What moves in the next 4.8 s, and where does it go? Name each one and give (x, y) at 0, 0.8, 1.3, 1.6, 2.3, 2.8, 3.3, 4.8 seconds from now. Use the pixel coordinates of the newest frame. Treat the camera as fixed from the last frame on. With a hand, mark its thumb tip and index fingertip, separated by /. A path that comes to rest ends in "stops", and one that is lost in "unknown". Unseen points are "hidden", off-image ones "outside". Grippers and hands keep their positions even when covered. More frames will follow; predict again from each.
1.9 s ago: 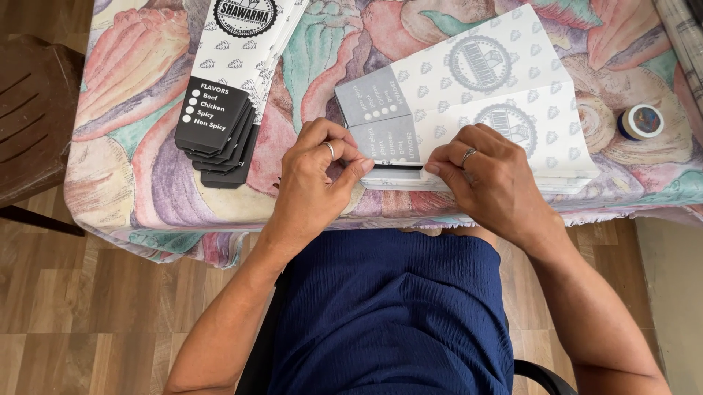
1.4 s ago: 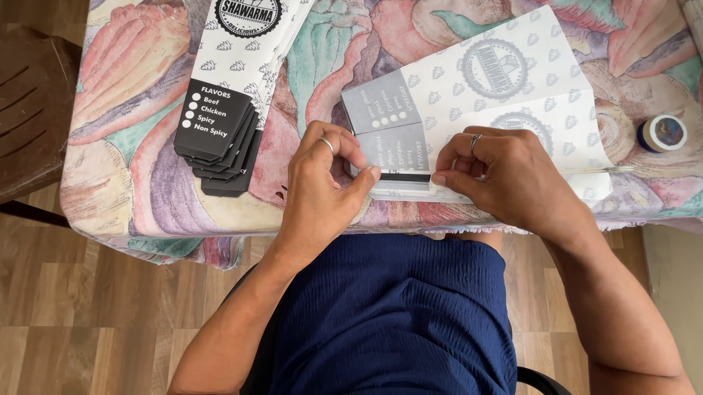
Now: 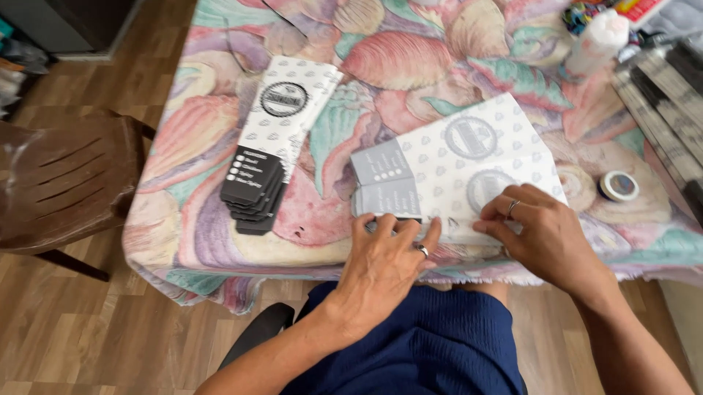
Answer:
small dark jar with white lid: (618, 187) (618, 187) (618, 187) (618, 187) (618, 187) (630, 170) (529, 222) (488, 228)
left hand: (431, 266)/(438, 220) (434, 291)/(463, 222) (437, 290)/(484, 223) (437, 289)/(485, 222) (433, 288)/(482, 222) (421, 244)/(482, 219) (415, 242)/(484, 219) (414, 240)/(475, 219)
right hand: (477, 224)/(487, 221) (500, 232)/(510, 229) (506, 227)/(515, 226) (534, 231)/(543, 229) (560, 233)/(562, 217) (612, 188)/(632, 169) (519, 236)/(534, 210) (486, 246)/(486, 223)

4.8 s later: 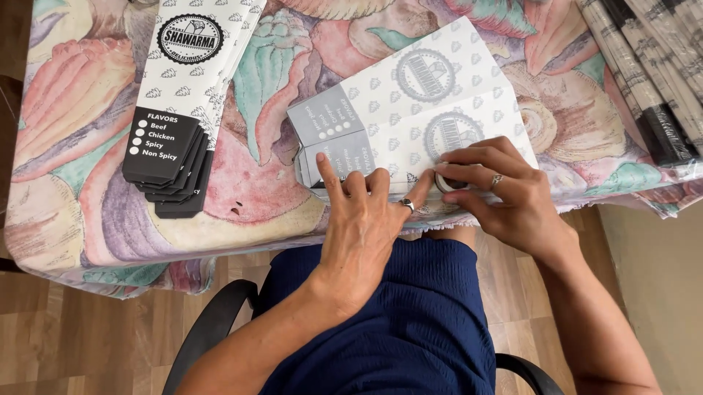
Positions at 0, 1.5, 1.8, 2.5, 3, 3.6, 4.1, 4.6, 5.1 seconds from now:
small dark jar with white lid: (450, 178) hidden hidden hidden hidden (521, 164) (551, 168) (562, 154) (562, 154)
left hand: (373, 198)/(436, 168) (362, 195)/(362, 173) (309, 183)/(302, 165) (382, 195)/(386, 179) (406, 190)/(408, 165) (376, 199)/(368, 179) (372, 190)/(368, 184) (336, 178)/(344, 197) (364, 163)/(365, 177)
right hand: (449, 197)/(448, 172) (417, 188)/(413, 182) (416, 188)/(414, 183) (417, 186)/(413, 181) (410, 209)/(405, 178) (501, 179)/(516, 164) (537, 176)/(549, 162) (490, 161)/(478, 159) (415, 177)/(410, 172)

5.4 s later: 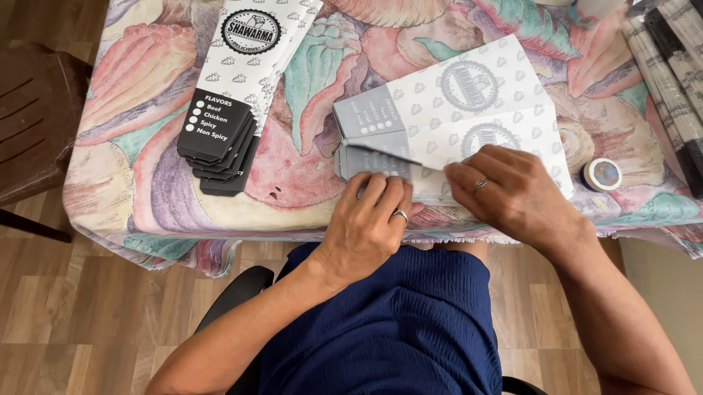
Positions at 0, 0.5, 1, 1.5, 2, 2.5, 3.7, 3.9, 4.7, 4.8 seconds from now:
printed shawarma paper wrapper: (453, 118) (453, 118) (448, 125) (440, 131) (454, 138) (459, 142) stops
left hand: (419, 195)/(407, 183) (421, 184)/(412, 159) (434, 193)/(407, 155) (433, 197)/(403, 177) (419, 186)/(402, 173) (371, 152)/(373, 153) (367, 137)/(377, 147) (359, 132)/(369, 152) (376, 150)/(377, 174) (374, 153)/(380, 170)
right hand: (451, 171)/(456, 172) (437, 157)/(446, 173) (436, 60)/(432, 55) (448, 109)/(450, 112) (431, 163)/(431, 165) (431, 161)/(432, 168) (529, 185)/(523, 186) (528, 187)/(527, 187) (536, 190)/(529, 185) (534, 191)/(529, 185)

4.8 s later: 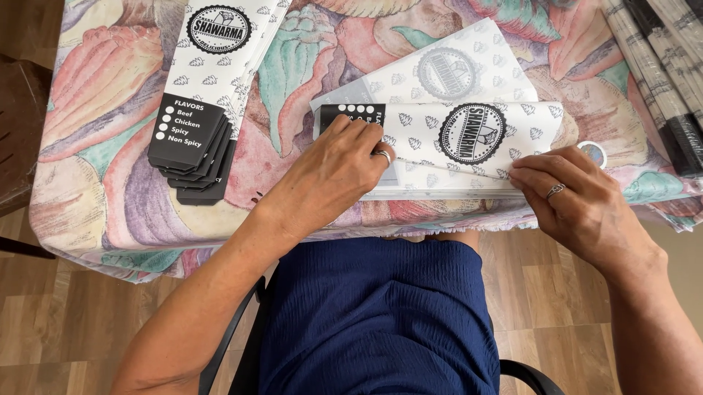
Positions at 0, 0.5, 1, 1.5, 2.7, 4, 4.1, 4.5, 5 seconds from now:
small dark jar with white lid: (590, 156) (590, 156) (590, 156) (560, 96) (510, 107) (373, 104) (470, 94) (572, 120) (588, 157)
left hand: (354, 152)/(362, 168) (370, 149)/(371, 173) (395, 175)/(425, 154) (426, 227)/(434, 153) (406, 188)/(429, 156) (425, 215)/(432, 156) (436, 229)/(433, 153) (421, 184)/(439, 156) (402, 158)/(442, 151)
right hand: (518, 180)/(512, 174) (520, 177)/(516, 172) (539, 180)/(516, 175) (544, 117)/(559, 91) (508, 122)/(501, 105) (380, 125)/(365, 107) (468, 117)/(459, 95) (572, 123)/(579, 117) (581, 161)/(586, 154)

